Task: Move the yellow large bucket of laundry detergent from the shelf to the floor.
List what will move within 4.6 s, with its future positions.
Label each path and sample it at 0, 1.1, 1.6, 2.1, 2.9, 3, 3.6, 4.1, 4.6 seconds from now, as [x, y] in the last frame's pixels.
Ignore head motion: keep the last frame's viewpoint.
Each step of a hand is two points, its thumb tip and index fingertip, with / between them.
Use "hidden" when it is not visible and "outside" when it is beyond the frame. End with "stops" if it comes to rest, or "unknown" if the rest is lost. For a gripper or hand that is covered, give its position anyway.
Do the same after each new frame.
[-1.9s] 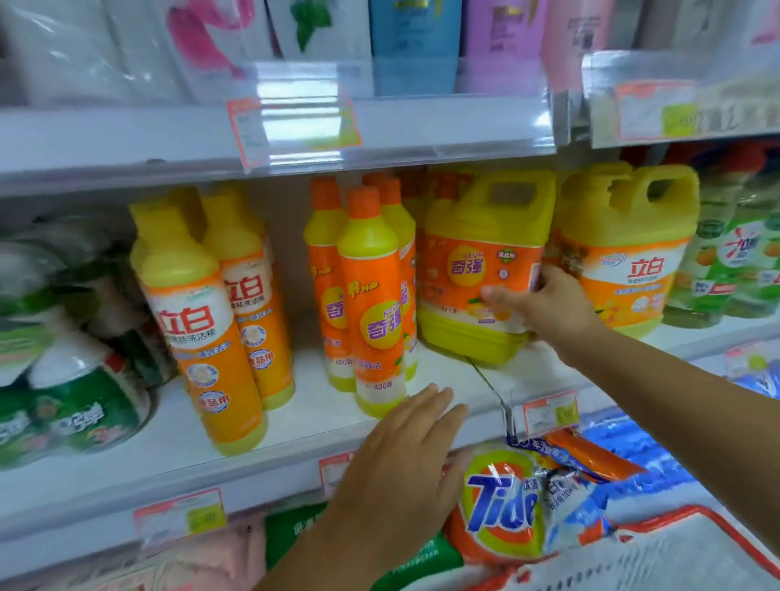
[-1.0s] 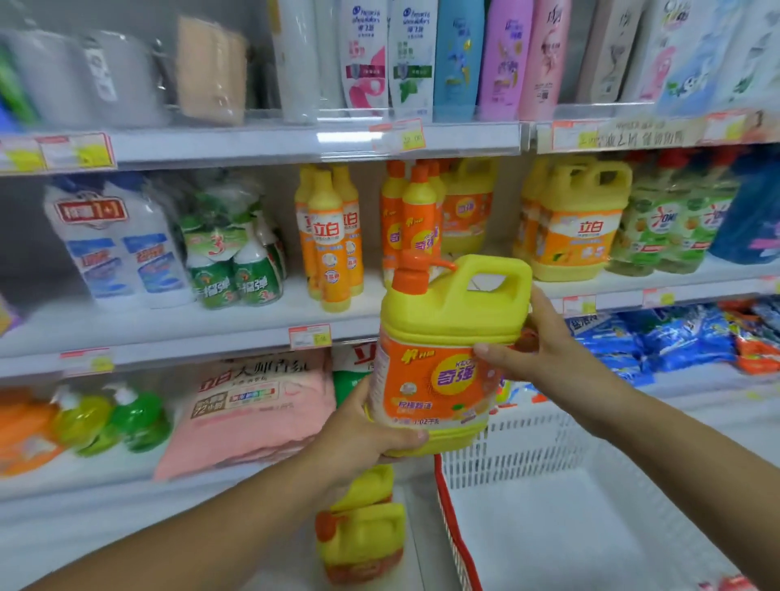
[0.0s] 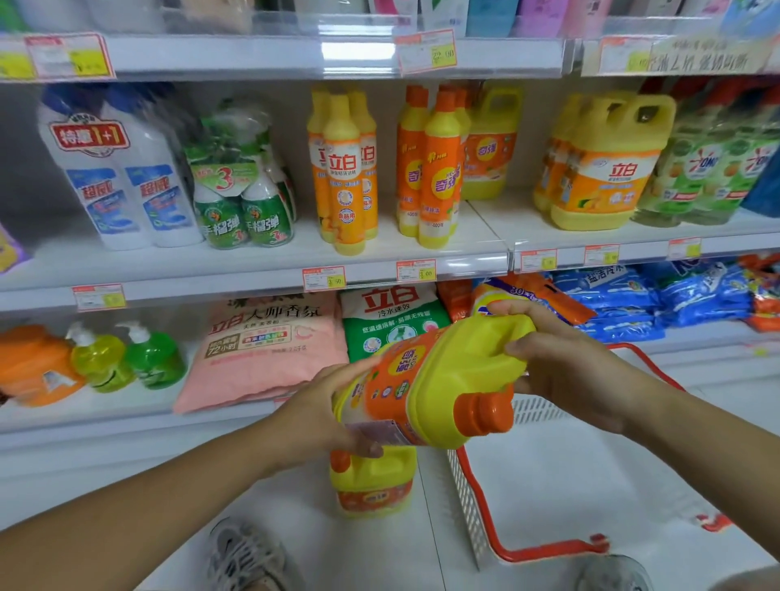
large yellow detergent jug with orange pump: [427, 385] [383, 513] [382, 512] [387, 524] stops
large yellow detergent jug with orange pump: [490, 144] [490, 144] [490, 144] [490, 144] [490, 144] [490, 144] [499, 135] [555, 102] [624, 169]
left hand: [388, 459]/[388, 353] [377, 544]/[366, 496] [376, 542]/[360, 496] [399, 356]/[401, 320] [439, 263]/[412, 252] [438, 262]/[411, 251] [435, 265]/[410, 252] [440, 263]/[416, 249] [499, 319]/[481, 298]
right hand: [505, 351]/[480, 311] [395, 501]/[409, 493] [400, 500]/[408, 482] [512, 301]/[512, 290] [485, 190]/[512, 169] [478, 186]/[516, 164] [475, 179]/[499, 167] [510, 189]/[521, 186] [539, 308]/[534, 268]

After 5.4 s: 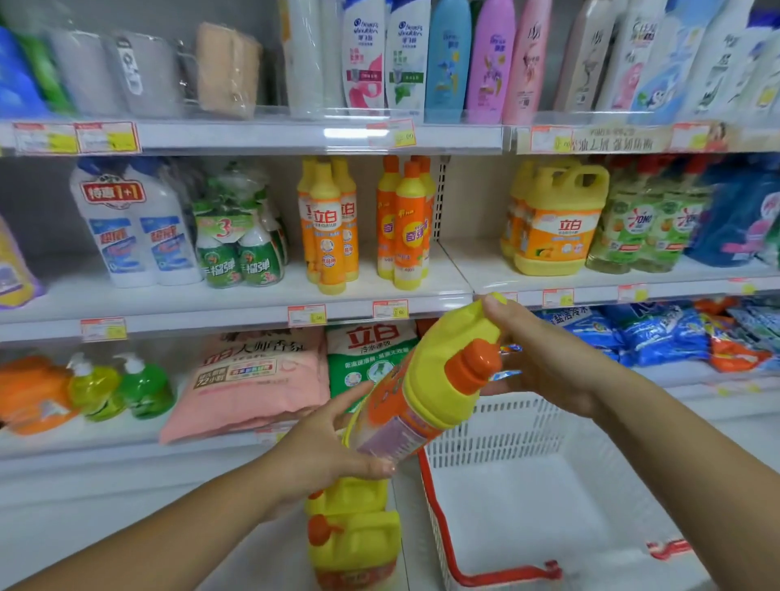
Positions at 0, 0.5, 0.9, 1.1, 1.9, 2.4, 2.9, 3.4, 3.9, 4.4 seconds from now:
large yellow detergent jug with orange pump: [420, 392] [424, 406] [424, 412] [425, 422] [421, 404] [424, 363] [487, 254] [488, 217] [476, 219] [463, 209]
left hand: [396, 479]/[381, 382] [384, 474]/[348, 377] [383, 466]/[355, 378] [377, 476]/[358, 385] [389, 471]/[403, 420] [408, 396]/[392, 361] [469, 294]/[453, 268] [454, 278]/[447, 250] [454, 297]/[449, 287] [452, 300]/[448, 285]
right hand: [483, 309]/[461, 322] [481, 362]/[465, 305] [484, 380]/[464, 312] [496, 384]/[457, 324] [490, 323]/[474, 316] [481, 298]/[486, 299] [482, 308]/[501, 262] [487, 253]/[501, 221] [471, 259]/[491, 227] [462, 243]/[479, 217]

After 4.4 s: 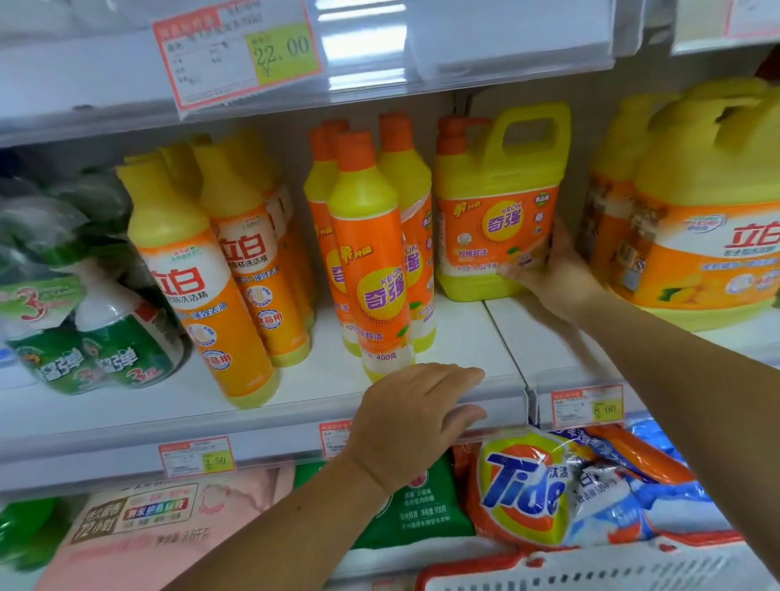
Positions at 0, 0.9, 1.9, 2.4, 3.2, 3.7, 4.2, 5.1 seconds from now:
large yellow detergent jug with orange pump: outside outside outside [524, 396] [535, 263] [518, 246] [506, 227] [480, 134]
left hand: [482, 409]/[474, 371] outside outside [440, 499]/[389, 370] [399, 410]/[365, 377] [396, 407]/[362, 384] [393, 406]/[362, 386] outside
right hand: [500, 269]/[531, 216] [384, 565]/[383, 516] outside [520, 516]/[582, 372] [534, 317]/[562, 243] [493, 316]/[562, 240] [499, 285]/[547, 233] outside

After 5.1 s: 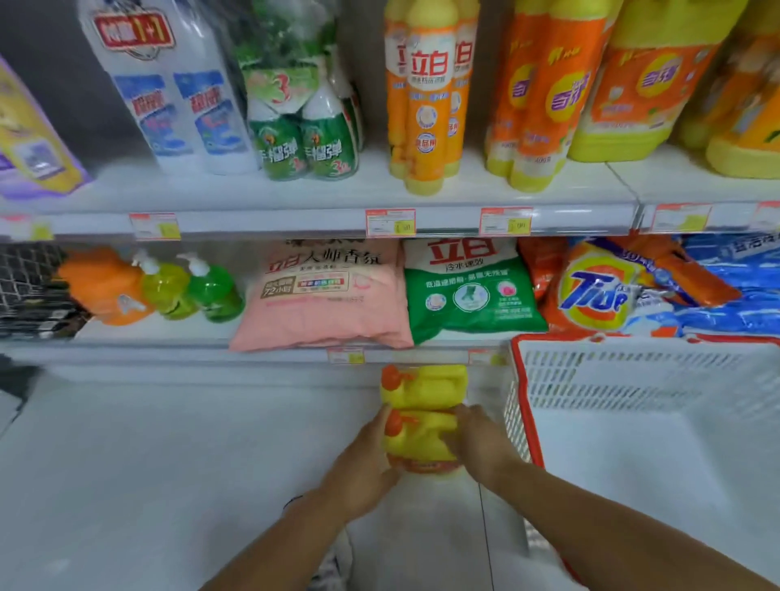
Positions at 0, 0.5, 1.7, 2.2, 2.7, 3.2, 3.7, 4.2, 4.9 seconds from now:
large yellow detergent jug with orange pump: [422, 440] [487, 347] [673, 78] [679, 82] [679, 78] [670, 76] [642, 40] stops
large yellow detergent jug with orange pump: [424, 386] [424, 386] [424, 386] [424, 386] [424, 386] [424, 386] [424, 386] [420, 395] [686, 147]
left hand: [405, 467]/[392, 398] [476, 410]/[442, 337] [533, 211]/[509, 190] [534, 210]/[511, 190] [533, 209]/[511, 191] [527, 214]/[509, 191] [446, 332]/[440, 289] [404, 429]/[382, 362] [666, 192]/[613, 99]
right hand: [439, 438]/[448, 411] [541, 274]/[542, 259] [666, 138]/[717, 91] [664, 133]/[690, 102] [612, 163]/[740, 92] [615, 154]/[727, 84] [547, 247]/[546, 218] [433, 385]/[439, 365] [652, 213]/[691, 130]

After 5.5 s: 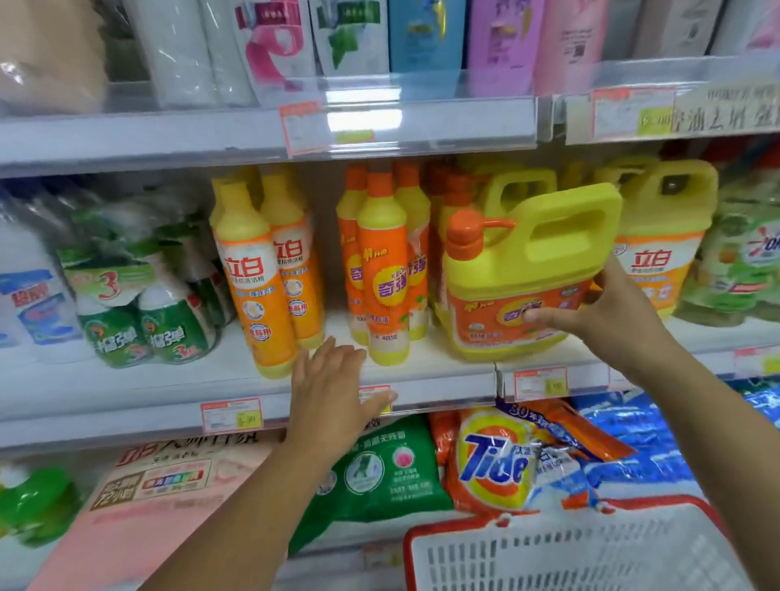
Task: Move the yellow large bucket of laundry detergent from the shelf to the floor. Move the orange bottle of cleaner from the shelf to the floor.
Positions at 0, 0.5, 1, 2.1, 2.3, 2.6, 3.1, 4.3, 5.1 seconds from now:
large yellow detergent jug with orange pump: [524, 274] [509, 271] [514, 269] stops
slim orange and yellow cleaner bottle: [385, 271] [385, 271] [385, 271] [385, 275] [368, 286] [350, 299] [407, 474] [426, 543] outside
left hand: [396, 386]/[365, 349] [396, 388]/[369, 352] [394, 387]/[369, 349] [367, 378]/[350, 330] [377, 375]/[355, 303] [368, 426]/[353, 350] outside/[391, 480] outside/[415, 485] outside
right hand: [526, 315]/[556, 256] [478, 330]/[564, 258] [487, 324]/[568, 253] [366, 329]/[395, 289] [357, 353]/[372, 294] [321, 383]/[337, 308] [363, 449]/[444, 318] [445, 464]/[455, 374] outside/[412, 581]

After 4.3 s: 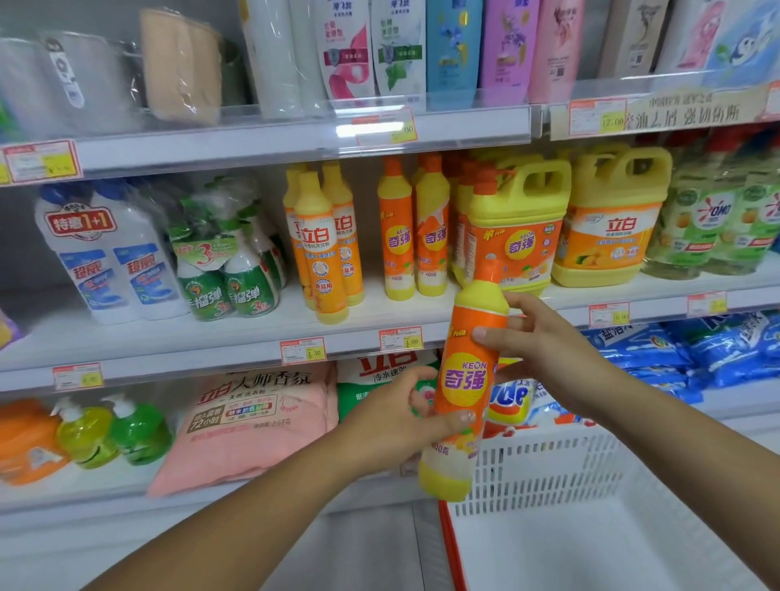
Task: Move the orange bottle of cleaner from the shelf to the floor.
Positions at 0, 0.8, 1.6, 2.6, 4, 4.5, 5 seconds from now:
slim orange and yellow cleaner bottle: [466, 378] [371, 505] [383, 532] stops
slim orange and yellow cleaner bottle with torn label: [431, 227] [431, 227] [431, 227] [439, 225] [451, 358] [447, 369] [433, 375]
left hand: [476, 412]/[452, 368] [393, 538]/[378, 502] [380, 501]/[375, 453] [401, 331]/[393, 305] [466, 419]/[449, 361] [452, 435]/[431, 370] [436, 445]/[412, 379]
right hand: [476, 335]/[477, 297] [438, 511]/[441, 470] [442, 489]/[443, 460] [418, 257]/[446, 234] [450, 358]/[482, 284] [499, 305]/[479, 279] [496, 303]/[476, 286]

